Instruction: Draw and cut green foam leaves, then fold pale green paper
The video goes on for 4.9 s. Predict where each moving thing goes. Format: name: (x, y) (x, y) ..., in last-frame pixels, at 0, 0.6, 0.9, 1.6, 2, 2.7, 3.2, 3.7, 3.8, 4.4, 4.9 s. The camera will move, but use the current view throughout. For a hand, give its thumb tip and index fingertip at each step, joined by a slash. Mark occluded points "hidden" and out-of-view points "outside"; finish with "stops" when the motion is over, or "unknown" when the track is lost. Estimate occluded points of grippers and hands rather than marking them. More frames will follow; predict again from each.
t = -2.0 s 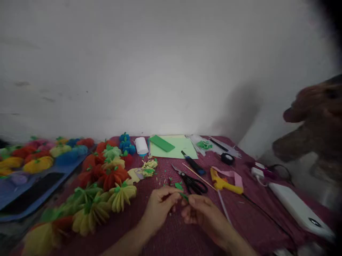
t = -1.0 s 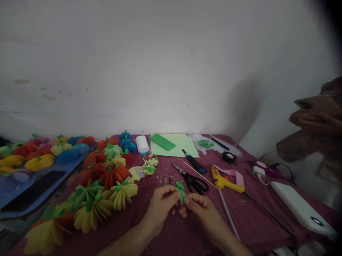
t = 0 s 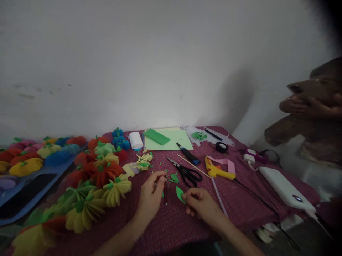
green foam leaf: (174, 178) (174, 178) (174, 178) (175, 177) (175, 176) (177, 171) (162, 204) (150, 222) stops
red pencil: (166, 189) (166, 189) (166, 189) (166, 189) (166, 189) (166, 189) (166, 189) (166, 189) (163, 191) (177, 195) (173, 200)
left hand: (164, 178)/(168, 176) (153, 195)/(163, 193) (161, 221)/(173, 216) (174, 233)/(181, 226) (173, 234)/(180, 227) (175, 236)/(181, 229) (161, 202)/(159, 210) (145, 218)/(144, 225) (142, 216)/(143, 218) outside/(156, 228) outside/(156, 228)
right hand: (181, 195)/(186, 205) (179, 194)/(182, 208) (183, 196)/(188, 208) (162, 180)/(165, 179) (179, 176)/(180, 178) (179, 170)/(178, 177) (167, 199)/(166, 204) (163, 189)/(164, 192) (163, 188)/(164, 192) (175, 194)/(170, 197) (162, 199)/(161, 202)

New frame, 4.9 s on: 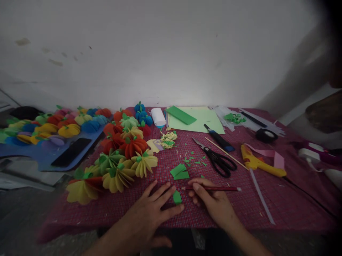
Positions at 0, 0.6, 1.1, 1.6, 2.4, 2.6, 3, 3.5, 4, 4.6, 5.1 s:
red pencil: (212, 188) (203, 190) (202, 190) (202, 190) (202, 188) (202, 188) (202, 189) (205, 183) (205, 188) stops
left hand: (172, 251)/(185, 208) (168, 242)/(185, 209) (170, 244)/(185, 209) (168, 243)/(185, 209) (162, 236)/(183, 206) (160, 236)/(183, 210) (160, 234)/(185, 213) (155, 233)/(186, 218) (157, 229)/(181, 205) (157, 229)/(182, 205) (156, 229)/(184, 208)
right hand: (193, 182)/(190, 184) (185, 191)/(182, 193) (184, 191)/(181, 193) (185, 191)/(181, 192) (186, 193)/(183, 195) (187, 193)/(184, 194) (188, 197)/(185, 201) (190, 191)/(191, 195) (188, 192)/(187, 196) (188, 192)/(185, 195) (189, 195)/(186, 199)

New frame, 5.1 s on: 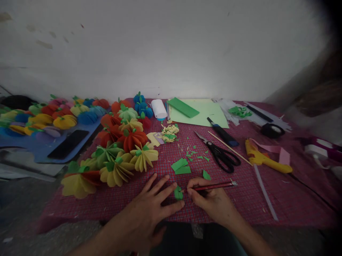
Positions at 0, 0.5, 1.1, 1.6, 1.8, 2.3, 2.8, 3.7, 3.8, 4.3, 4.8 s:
right hand: (191, 191)/(188, 194) (192, 192)/(191, 196) (192, 193)/(191, 196) (193, 193)/(193, 196) (194, 186)/(194, 190) (189, 190)/(185, 191) (189, 191)/(187, 194) (193, 192)/(192, 197) (192, 193)/(190, 198) (190, 196)/(190, 200) (191, 196)/(189, 200)

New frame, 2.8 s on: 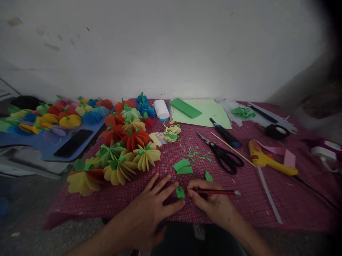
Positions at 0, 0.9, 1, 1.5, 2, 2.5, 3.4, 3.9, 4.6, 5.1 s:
green foam leaf: (180, 193) (180, 193) (180, 194) (180, 195) (180, 194) (181, 195) (184, 199) (183, 197) (180, 196) (183, 194)
red pencil: (211, 191) (215, 188) (214, 189) (212, 192) (212, 190) (230, 184) (254, 208) (237, 206) (199, 225) (206, 223)
left hand: (158, 225)/(186, 202) (156, 225)/(187, 203) (155, 224)/(188, 204) (156, 223)/(189, 206) (157, 222)/(190, 207) (158, 222)/(189, 214) (162, 203)/(177, 197) (165, 201)/(184, 197) (155, 192)/(168, 192) (160, 190)/(171, 187)
right hand: (191, 191)/(188, 194) (195, 192)/(193, 197) (194, 193)/(192, 197) (192, 196)/(191, 200) (192, 196)/(191, 200) (208, 180)/(207, 182) (226, 193)/(213, 183) (213, 190)/(202, 185) (185, 209)/(178, 196) (193, 196)/(187, 192)

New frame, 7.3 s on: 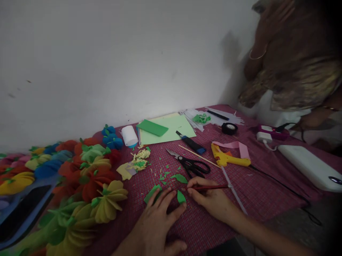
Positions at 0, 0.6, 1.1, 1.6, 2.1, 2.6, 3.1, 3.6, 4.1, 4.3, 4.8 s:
left hand: (184, 249)/(188, 206) (187, 253)/(189, 206) (188, 254)/(189, 205) outside/(190, 208) outside/(190, 209) (178, 251)/(185, 201) (180, 254)/(188, 210) outside/(189, 215) (179, 255)/(190, 216) outside/(186, 202) (180, 254)/(187, 209)
right hand: (190, 190)/(188, 191) (188, 191)/(186, 192) (187, 191)/(185, 193) (188, 193)/(185, 195) (190, 194)/(188, 198) (190, 194)/(188, 198) (190, 194)/(188, 197) (192, 198)/(191, 202) (194, 201)/(194, 204) (194, 188)/(192, 191) (189, 194)/(188, 196)

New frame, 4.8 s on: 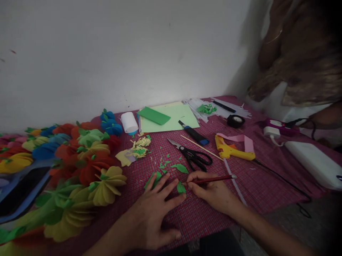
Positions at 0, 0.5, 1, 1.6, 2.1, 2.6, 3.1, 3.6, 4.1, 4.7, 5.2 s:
right hand: (190, 184)/(188, 185) (189, 185)/(187, 187) (192, 183)/(190, 185) (191, 188)/(189, 191) (192, 188)/(191, 190) (192, 188)/(191, 190) (192, 192)/(191, 195) (192, 184)/(191, 185) (189, 186)/(186, 186) (191, 186)/(189, 189) (191, 187)/(189, 190)

